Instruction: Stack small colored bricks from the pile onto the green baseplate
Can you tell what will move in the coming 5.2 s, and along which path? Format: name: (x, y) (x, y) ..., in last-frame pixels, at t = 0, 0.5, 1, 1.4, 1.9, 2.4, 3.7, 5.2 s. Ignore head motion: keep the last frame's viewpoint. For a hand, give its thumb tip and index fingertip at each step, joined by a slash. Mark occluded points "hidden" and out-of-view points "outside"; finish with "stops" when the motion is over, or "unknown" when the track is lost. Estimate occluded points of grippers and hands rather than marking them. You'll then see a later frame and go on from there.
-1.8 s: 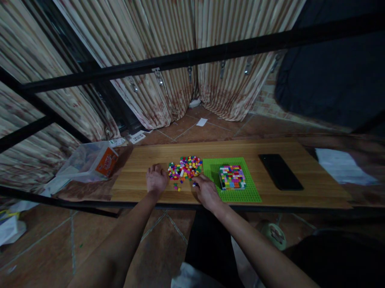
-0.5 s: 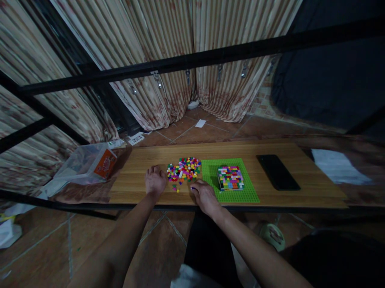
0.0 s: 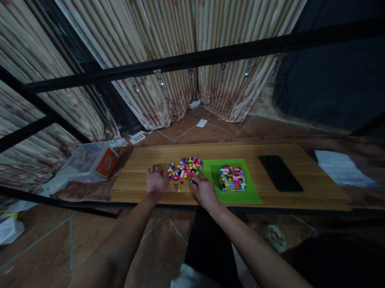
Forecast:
small dark purple brick: (192, 188) (192, 187) (192, 187) (192, 187) (192, 187) (192, 187) (192, 187) (241, 182)
small black brick: (194, 182) (198, 183) (227, 189) (249, 181) (243, 181) stops
right hand: (194, 184)/(189, 182) (200, 184)/(194, 180) (231, 192)/(227, 188) (251, 183)/(249, 182) (244, 182)/(244, 182) (250, 176)/(248, 177) (205, 190)/(199, 189) (244, 183)/(241, 181)

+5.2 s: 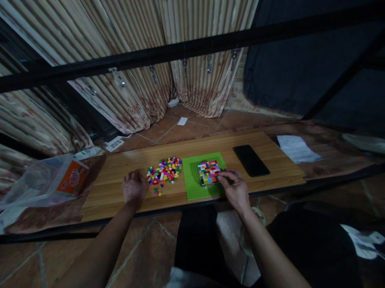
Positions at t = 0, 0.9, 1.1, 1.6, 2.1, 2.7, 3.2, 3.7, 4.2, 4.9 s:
small red brick: hidden hidden hidden hidden hidden (173, 176) (197, 187) (214, 178) (217, 174) (217, 174)
right hand: (219, 176)/(218, 175) (219, 175)/(218, 172) (218, 175)/(217, 172) (223, 176)/(222, 172) (200, 178)/(194, 176) (173, 174)/(170, 177) (199, 186)/(193, 184) (217, 179)/(213, 178) (217, 176)/(219, 173) (214, 174)/(218, 171)

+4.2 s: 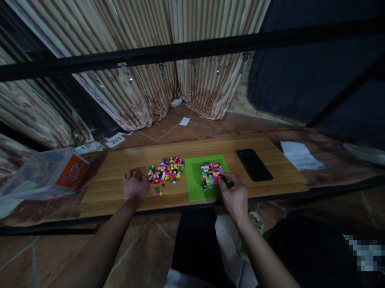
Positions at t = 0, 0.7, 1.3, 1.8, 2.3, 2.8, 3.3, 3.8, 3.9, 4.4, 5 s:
right hand: (220, 178)/(222, 176) (217, 177)/(221, 173) (253, 171)/(255, 168) (243, 169)/(262, 161) (243, 169)/(260, 160) (243, 170)/(259, 159) (264, 168)/(259, 163) (257, 165)/(261, 164) (257, 158)/(261, 164) (257, 161)/(258, 168) (243, 169)/(258, 160)

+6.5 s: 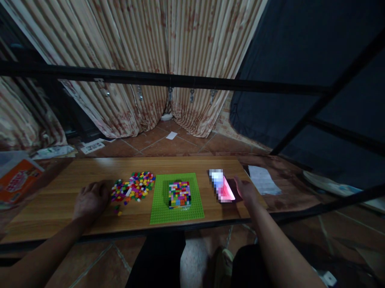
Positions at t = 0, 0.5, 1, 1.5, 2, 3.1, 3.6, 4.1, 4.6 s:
long white brick: (128, 192) (128, 192) (128, 192) (128, 192) (128, 192) (128, 192) (128, 196) (137, 201) (139, 201)

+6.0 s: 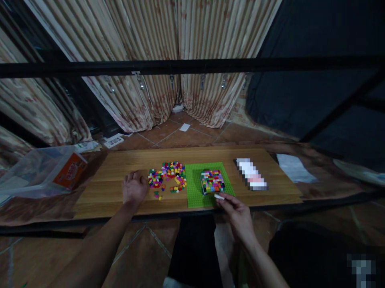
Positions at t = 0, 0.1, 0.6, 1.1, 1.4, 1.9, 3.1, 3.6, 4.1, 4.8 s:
long white brick: (219, 197) (220, 195) (219, 186) (217, 185) (217, 185) (218, 184) hidden hidden hidden hidden
small pink brick: hidden hidden hidden hidden hidden hidden hidden hidden (172, 175) (209, 191)
right hand: (219, 198)/(219, 195) (221, 196)/(220, 193) (217, 188)/(214, 187) (217, 186)/(220, 178) (216, 185)/(220, 177) (217, 185)/(221, 177) (178, 183)/(174, 180) (176, 183)/(169, 183) (170, 179)/(167, 180) (210, 192)/(205, 190)

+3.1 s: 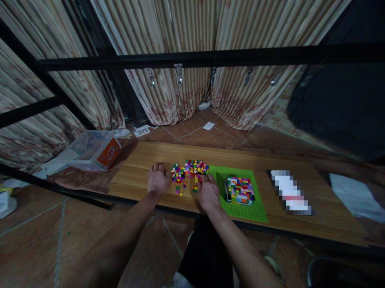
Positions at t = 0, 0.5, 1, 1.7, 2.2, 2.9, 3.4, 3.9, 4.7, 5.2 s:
small pink brick: hidden hidden (195, 173) (237, 199) (234, 193) (235, 193) (243, 195) hidden hidden hidden
right hand: (200, 182)/(196, 178) (199, 182)/(191, 180) (193, 176)/(190, 177) (238, 200)/(231, 196) (236, 194)/(231, 193) (236, 190)/(235, 193) (256, 190)/(252, 189) (213, 203)/(206, 203) (195, 175)/(189, 177) (197, 178)/(194, 179)

